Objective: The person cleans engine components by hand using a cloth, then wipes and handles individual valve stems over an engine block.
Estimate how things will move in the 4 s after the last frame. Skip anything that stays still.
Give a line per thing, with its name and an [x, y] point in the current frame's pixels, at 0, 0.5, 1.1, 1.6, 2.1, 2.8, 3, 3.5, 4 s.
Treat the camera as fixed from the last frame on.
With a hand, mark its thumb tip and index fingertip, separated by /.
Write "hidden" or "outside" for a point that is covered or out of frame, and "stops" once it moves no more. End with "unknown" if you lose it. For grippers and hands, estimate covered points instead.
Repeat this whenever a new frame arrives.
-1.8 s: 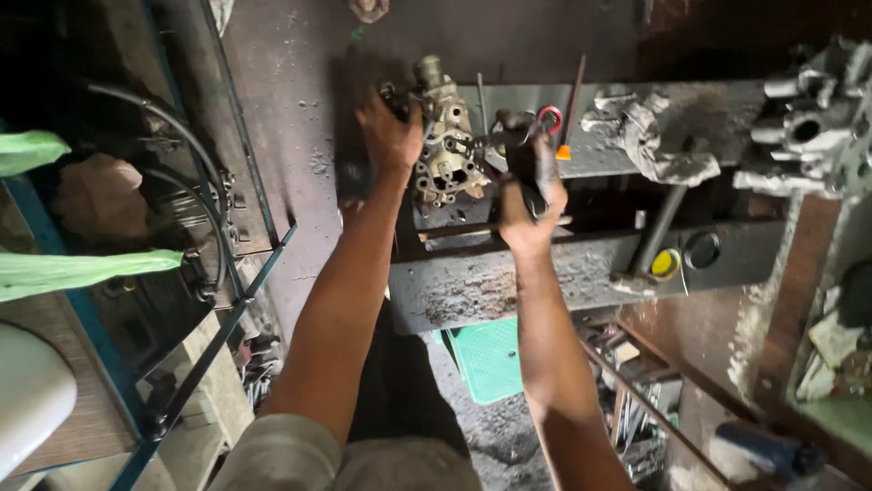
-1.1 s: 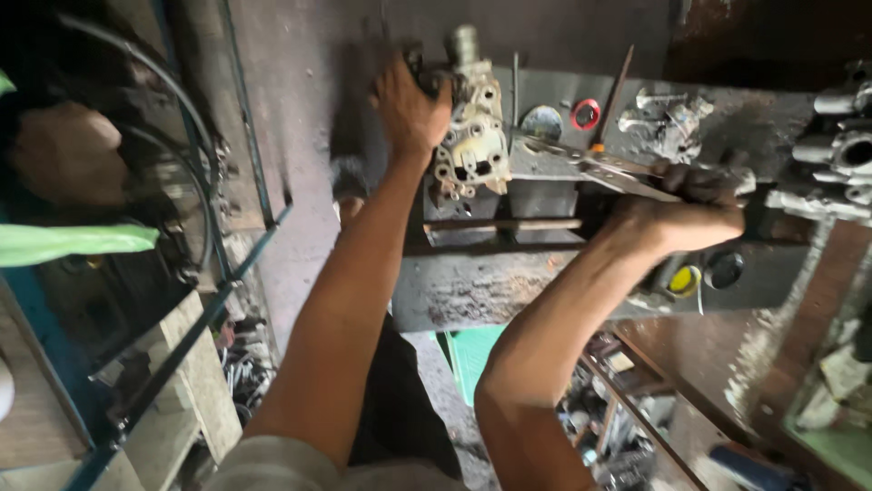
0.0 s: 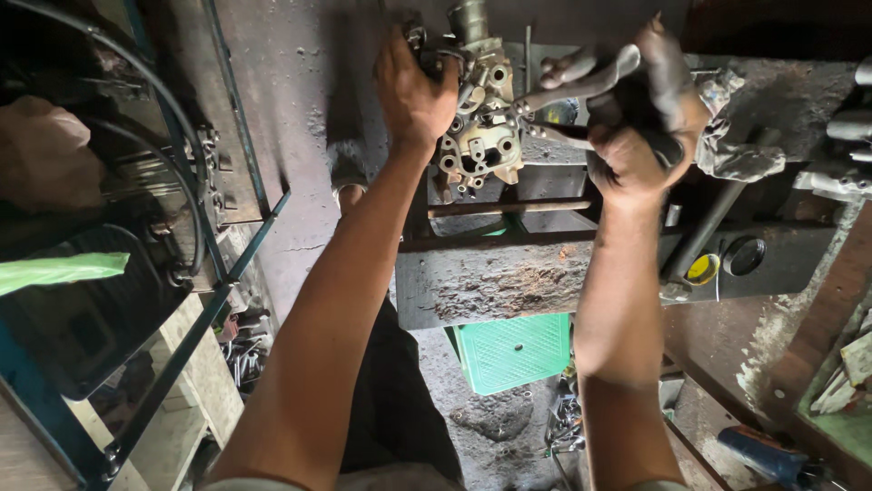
long metal pliers: [561, 110] [547, 115] [537, 117] [534, 128] [539, 132] [587, 139] [680, 200] [609, 192] [500, 149]
left hand: [448, 58]/[394, 26] [446, 58]/[391, 25] [445, 56]/[392, 24] [453, 60]/[400, 21] [450, 57]/[400, 21] [452, 57]/[403, 22] [451, 54]/[416, 28] [456, 58]/[429, 42] [459, 55]/[441, 49]
right hand: [589, 132]/[660, 23] [574, 134]/[617, 53] [560, 150]/[555, 126] [553, 153]/[558, 139] [557, 149]/[578, 142] [726, 152]/[710, 151] [799, 221]/[779, 209] [672, 229]/[784, 199] [545, 175]/[620, 80]

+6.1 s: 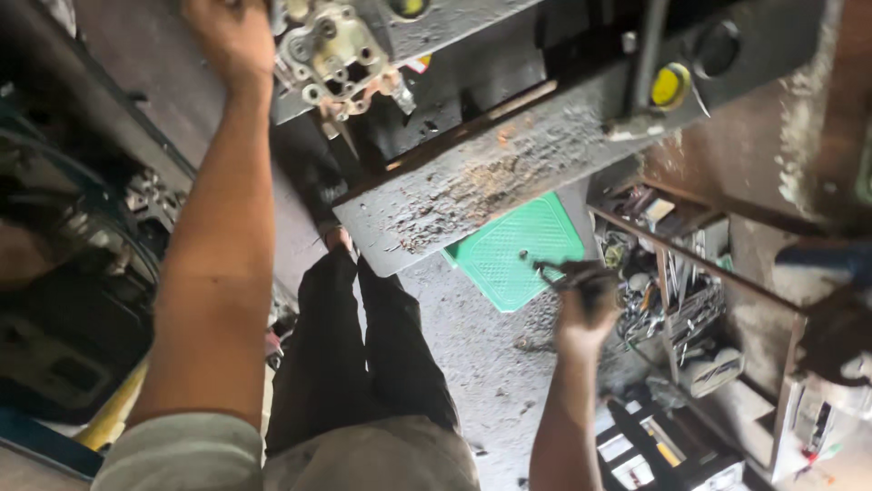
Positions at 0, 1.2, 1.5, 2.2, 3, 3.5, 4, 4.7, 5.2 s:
long metal pliers: [561, 273] [699, 375] hidden hidden hidden hidden hidden hidden hidden
left hand: outside [497, 384]/[483, 379] [570, 406]/[559, 391] [559, 412]/[545, 403] [475, 461]/[468, 456] outside [339, 437]/[335, 423] [58, 88]/[29, 73] [80, 40]/[96, 69]
right hand: [564, 276]/[581, 271] [705, 389]/[707, 392] [729, 333]/[728, 334] [697, 289]/[696, 286] [621, 402]/[613, 384] [569, 376]/[565, 354] [508, 432]/[510, 420] [478, 327]/[474, 305] [527, 277]/[519, 258]

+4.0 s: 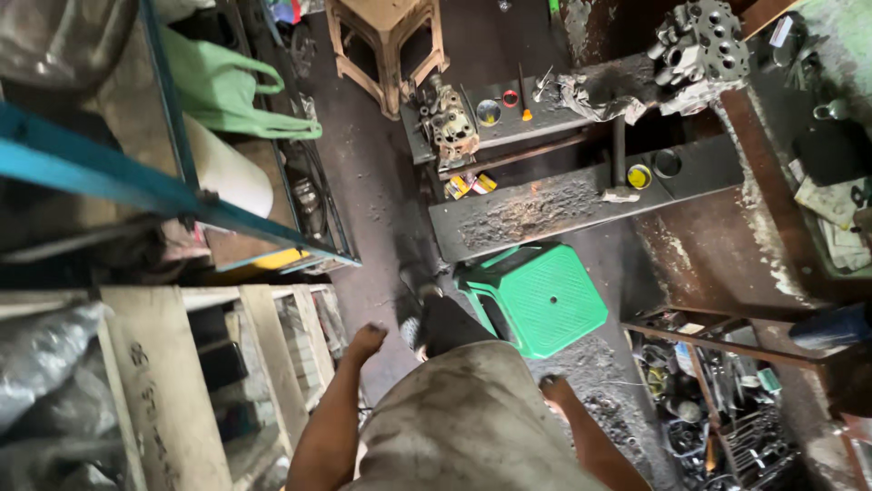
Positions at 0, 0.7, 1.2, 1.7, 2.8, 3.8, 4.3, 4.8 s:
small metal cylinder head: [448, 125] [448, 125] [448, 125] [448, 125] [439, 129] [442, 96] [455, 107] [451, 130]
left hand: [393, 330]/[392, 324] [357, 94]/[344, 96] [366, 89]/[362, 101] outside [427, 81]/[446, 90] [432, 53]/[446, 55] [460, 95]/[481, 94] [462, 127]/[476, 130]
right hand: [524, 371]/[527, 370] [504, 232]/[503, 232] [535, 209]/[532, 208] [433, 148]/[436, 154] [426, 77]/[416, 90] [422, 52]/[421, 70] [448, 111]/[435, 115] [452, 138]/[448, 135]

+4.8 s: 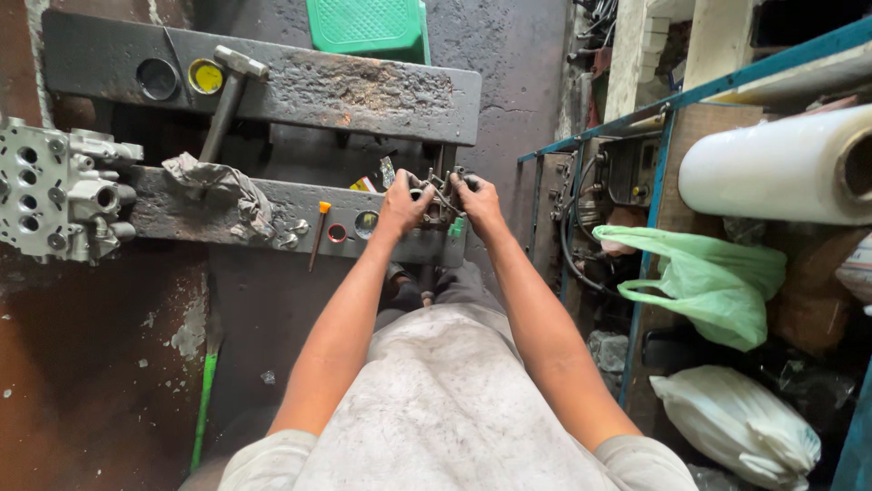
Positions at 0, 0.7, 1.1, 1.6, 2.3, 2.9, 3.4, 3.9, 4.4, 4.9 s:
small metal cylinder head: [435, 203] [429, 181] [429, 177] stops
dirty grey cloth: [225, 188] [225, 188] [225, 188] [225, 188] [220, 190] [211, 335] [323, 347] [373, 159] [398, 261] [235, 221]
left hand: [433, 189]/[414, 185] [434, 126]/[415, 122] [420, 122]/[398, 117] [297, 285]/[287, 278] [237, 216]/[220, 211] outside [88, 327]/[91, 262] [361, 243]/[397, 197] [390, 251]/[372, 219] [195, 206]/[237, 208]
right hand: [454, 177]/[451, 187] [463, 128]/[448, 131] [471, 151]/[468, 152] [522, 261]/[525, 266] [490, 312]/[493, 308] [241, 404]/[187, 364] [335, 440]/[322, 430] [384, 229]/[376, 193] [376, 217]/[350, 243] [264, 290]/[229, 269]

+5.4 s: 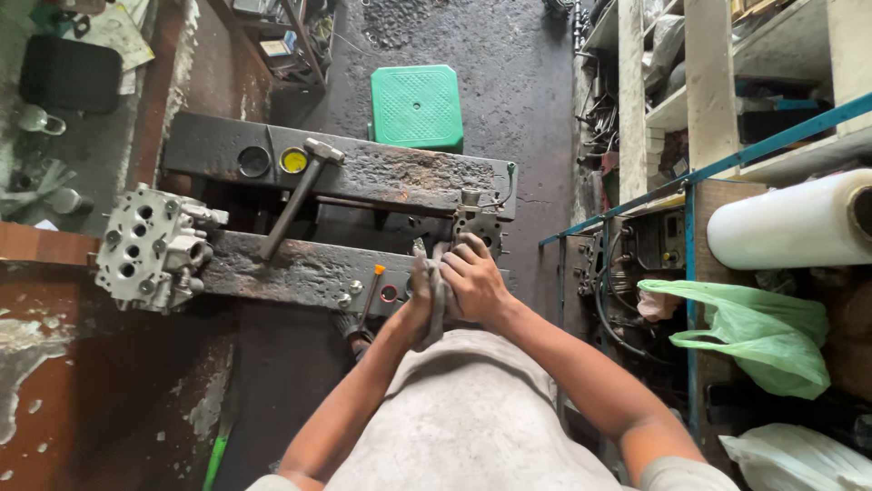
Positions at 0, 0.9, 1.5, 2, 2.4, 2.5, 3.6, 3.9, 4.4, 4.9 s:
dirty grey cloth: [435, 293] [436, 272] [477, 341] [476, 306] stops
tan plastic stool: [391, 436] [391, 436] [391, 436] [439, 386] [461, 434] [462, 440] [448, 404] [438, 380] [434, 357] [455, 351]
left hand: [436, 265]/[458, 277] [437, 237]/[449, 242] [481, 354]/[481, 337] [449, 365]/[437, 375] [467, 386]/[452, 389] [466, 386]/[453, 390] [468, 348]/[457, 352] [469, 351]/[459, 355] [466, 342]/[456, 344] [451, 363]/[441, 355]
right hand: [436, 292]/[434, 263] [450, 307]/[446, 275] [485, 300]/[484, 315] [485, 322]/[491, 326] [472, 377]/[471, 375] [477, 382]/[476, 382] [458, 332]/[459, 327] [460, 334]/[462, 327] [463, 325]/[470, 313] [460, 360]/[462, 348]

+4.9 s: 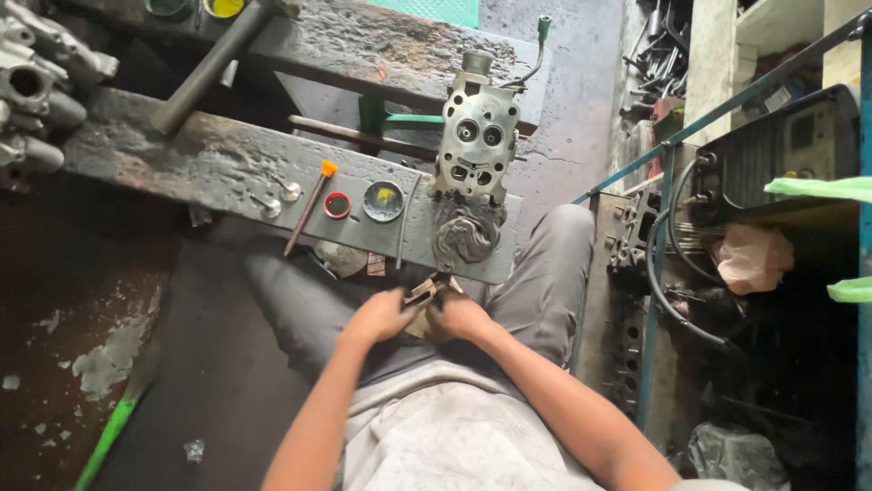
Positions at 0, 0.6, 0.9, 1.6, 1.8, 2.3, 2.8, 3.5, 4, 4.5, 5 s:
dirty grey cloth: [466, 230] [458, 223] [450, 231] [442, 215] [439, 210] [417, 195] [417, 195] [445, 201] [461, 192] [447, 194] [449, 189]
steel engine valve: [267, 206] [267, 206] [267, 206] [262, 202] [263, 194] [425, 196] [492, 197] [480, 218] [456, 198] [463, 209] [469, 222]
left hand: [415, 310]/[403, 300] [290, 353]/[306, 353] [250, 279]/[250, 294] [274, 173]/[263, 161] [270, 163]/[266, 150] [391, 190]/[400, 180] [452, 192]/[428, 166] [444, 200]/[448, 205] [456, 195]/[460, 189] [442, 205]/[440, 191] [449, 217]/[452, 191]
right hand: [428, 307]/[434, 294] [453, 254]/[453, 218] [457, 244]/[457, 233] [454, 230]/[455, 209] [450, 223]/[452, 208] [452, 166]/[437, 147] [499, 172]/[521, 149] [479, 207]/[492, 181] [469, 216]/[480, 175] [477, 213]/[483, 187] [470, 201]/[468, 180]

